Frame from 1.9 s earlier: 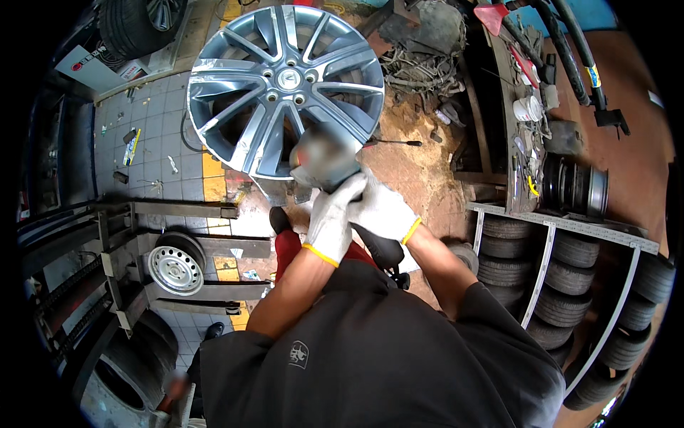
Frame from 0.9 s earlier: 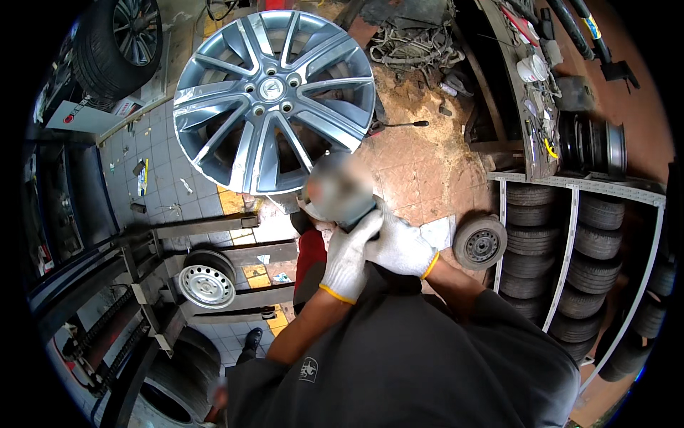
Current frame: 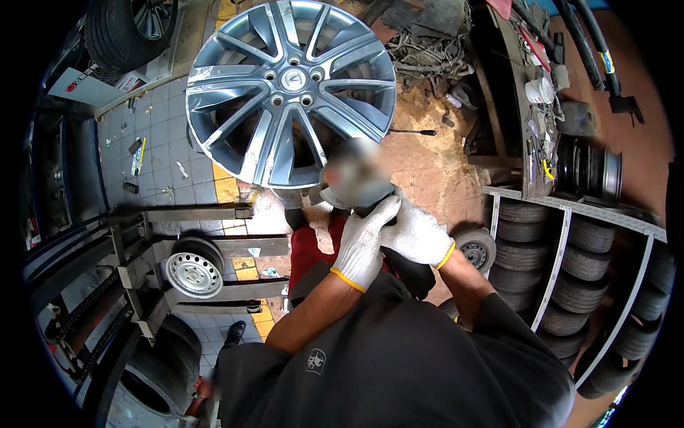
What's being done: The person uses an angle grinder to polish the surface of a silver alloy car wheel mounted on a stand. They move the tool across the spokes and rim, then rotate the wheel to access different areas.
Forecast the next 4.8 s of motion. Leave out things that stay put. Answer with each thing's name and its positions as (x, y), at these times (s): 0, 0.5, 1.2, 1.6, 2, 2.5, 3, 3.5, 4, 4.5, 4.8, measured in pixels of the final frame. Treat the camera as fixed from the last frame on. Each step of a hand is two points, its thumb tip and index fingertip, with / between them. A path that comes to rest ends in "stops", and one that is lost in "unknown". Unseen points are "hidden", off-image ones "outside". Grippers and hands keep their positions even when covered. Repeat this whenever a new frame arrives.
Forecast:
angle grinder with wire cup brush: (369, 199) (371, 196) (370, 195) (362, 186) (367, 192) (368, 196) (360, 189) (367, 186) (371, 167) (369, 162) (369, 160)
left hand: (394, 203)/(392, 194) (394, 201)/(393, 193) (394, 202)/(392, 193) (385, 196)/(384, 187) (386, 198)/(384, 189) (390, 204)/(389, 195) (381, 200)/(380, 192) (388, 195)/(388, 186) (387, 169)/(396, 161) (381, 162)/(396, 156) (380, 162)/(394, 155)
right hand: (374, 232)/(380, 201) (378, 233)/(390, 196) (376, 233)/(386, 195) (370, 224)/(383, 187) (368, 229)/(380, 193) (373, 234)/(385, 197) (367, 227)/(376, 192) (373, 223)/(386, 182) (385, 200)/(395, 146) (384, 198)/(392, 148) (383, 196)/(391, 152)

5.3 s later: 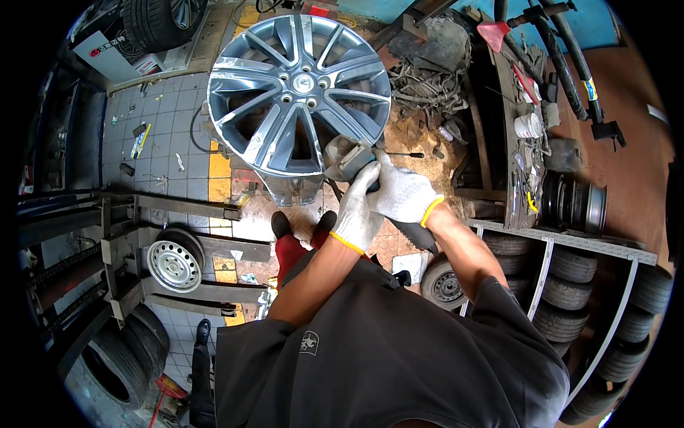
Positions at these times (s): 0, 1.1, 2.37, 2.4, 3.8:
angle grinder with wire cup brush: (359, 165) (357, 161) (351, 210) (351, 213) (351, 199)
left hand: (372, 167)/(382, 162) (370, 162)/(381, 158) (369, 215)/(372, 209) (369, 218)/(371, 211) (367, 211)/(366, 202)
right hand: (371, 196)/(381, 162) (366, 193)/(378, 156) (356, 241)/(369, 204) (355, 245)/(368, 206) (347, 231)/(367, 199)

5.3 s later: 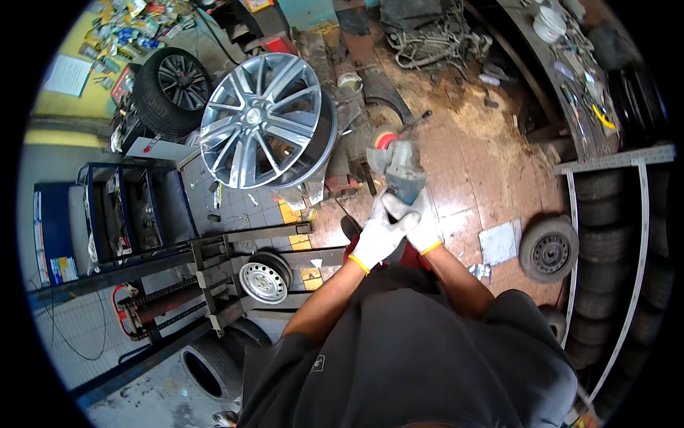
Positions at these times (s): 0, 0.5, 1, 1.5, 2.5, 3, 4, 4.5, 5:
angle grinder with wire cup brush: (403, 182) (319, 239) (262, 278) (256, 286) (259, 292) (257, 293) (250, 288) (247, 285) (255, 289)
left hand: (412, 218)/(395, 190) (340, 253)/(327, 233) (277, 279)/(262, 270) (269, 284)/(258, 279) (273, 289)/(266, 286) (273, 290)/(265, 287) (265, 284)/(259, 282) (263, 281)/(258, 279) (271, 285)/(263, 283)
right hand: (386, 201)/(397, 180) (338, 272)/(331, 235) (301, 120)/(316, 92) (274, 185)/(266, 157) (215, 148)/(221, 143) (246, 73)/(261, 69) (235, 89)/(245, 83) (212, 125)/(220, 119) (220, 119)/(221, 118)

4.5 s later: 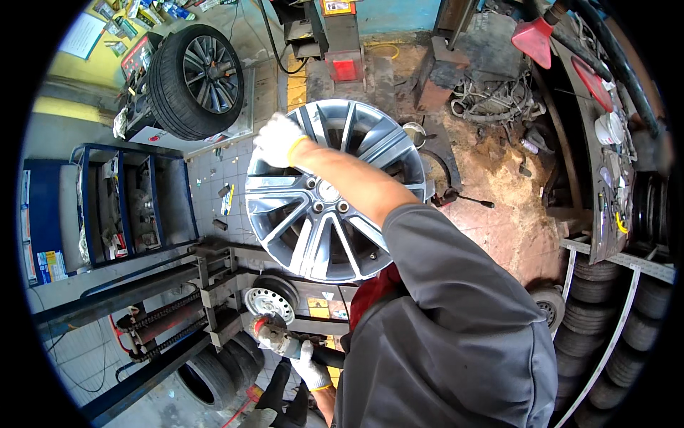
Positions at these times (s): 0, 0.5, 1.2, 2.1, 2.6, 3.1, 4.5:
angle grinder with wire cup brush: (289, 345) (297, 349) (272, 345) (178, 282) (176, 198) (218, 147) (243, 175)
left hand: (309, 344)/(299, 338) (317, 349)/(304, 343) (287, 345)/(274, 336) (192, 290)/(183, 271) (184, 211)/(190, 193) (211, 159)/(234, 161) (230, 181)/(242, 189)
right hand: (259, 154)/(267, 144) (268, 147)/(268, 141) (288, 133)/(283, 121) (294, 138)/(293, 123) (290, 159)/(288, 145) (186, 180)/(228, 163) (220, 169)/(241, 194)

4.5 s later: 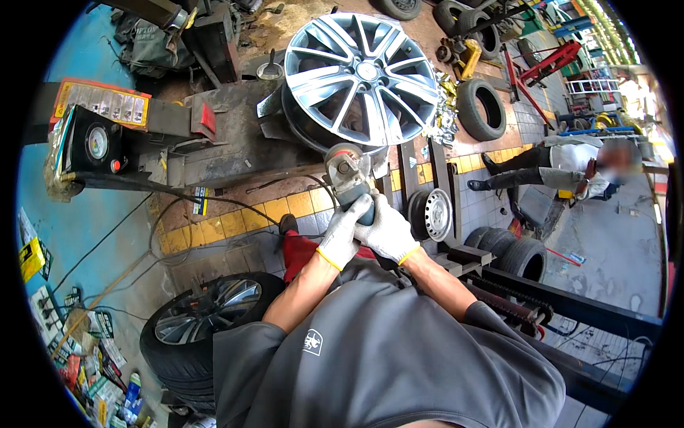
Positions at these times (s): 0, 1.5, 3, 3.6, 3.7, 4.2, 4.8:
angle grinder with wire cup brush: (354, 193) (352, 181) (352, 178) (352, 178) (350, 178) (349, 180) (348, 171)
left hand: (367, 200)/(369, 192) (362, 186)/(367, 183) (362, 182)/(368, 179) (365, 182)/(369, 179) (364, 181)/(369, 179) (364, 184)/(367, 179) (362, 173)/(365, 172)
right hand: (353, 224)/(373, 194) (351, 213)/(372, 182) (352, 211)/(372, 187) (354, 210)/(374, 191) (354, 210)/(373, 189) (353, 213)/(373, 194) (348, 203)/(369, 182)

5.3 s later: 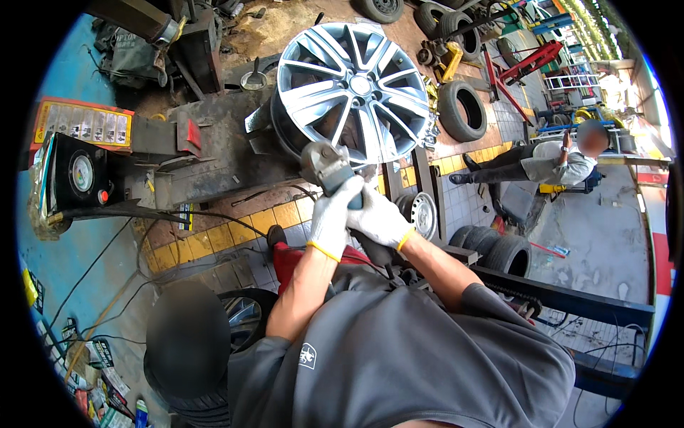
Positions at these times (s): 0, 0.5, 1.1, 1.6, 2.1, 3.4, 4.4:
angle grinder with wire cup brush: (339, 180) (358, 189) (355, 189) (354, 189) (366, 183) (343, 195) (337, 204)
left hand: (354, 182)/(356, 182) (372, 192)/(374, 192) (371, 191)/(372, 190) (369, 189)/(371, 188) (379, 186)/(380, 185) (356, 196)/(361, 192) (314, 212)/(325, 196)
right hand: (339, 215)/(353, 190) (356, 223)/(370, 202) (356, 221)/(370, 201) (353, 222)/(368, 201) (362, 217)/(376, 196) (349, 226)/(367, 197) (337, 240)/(332, 206)

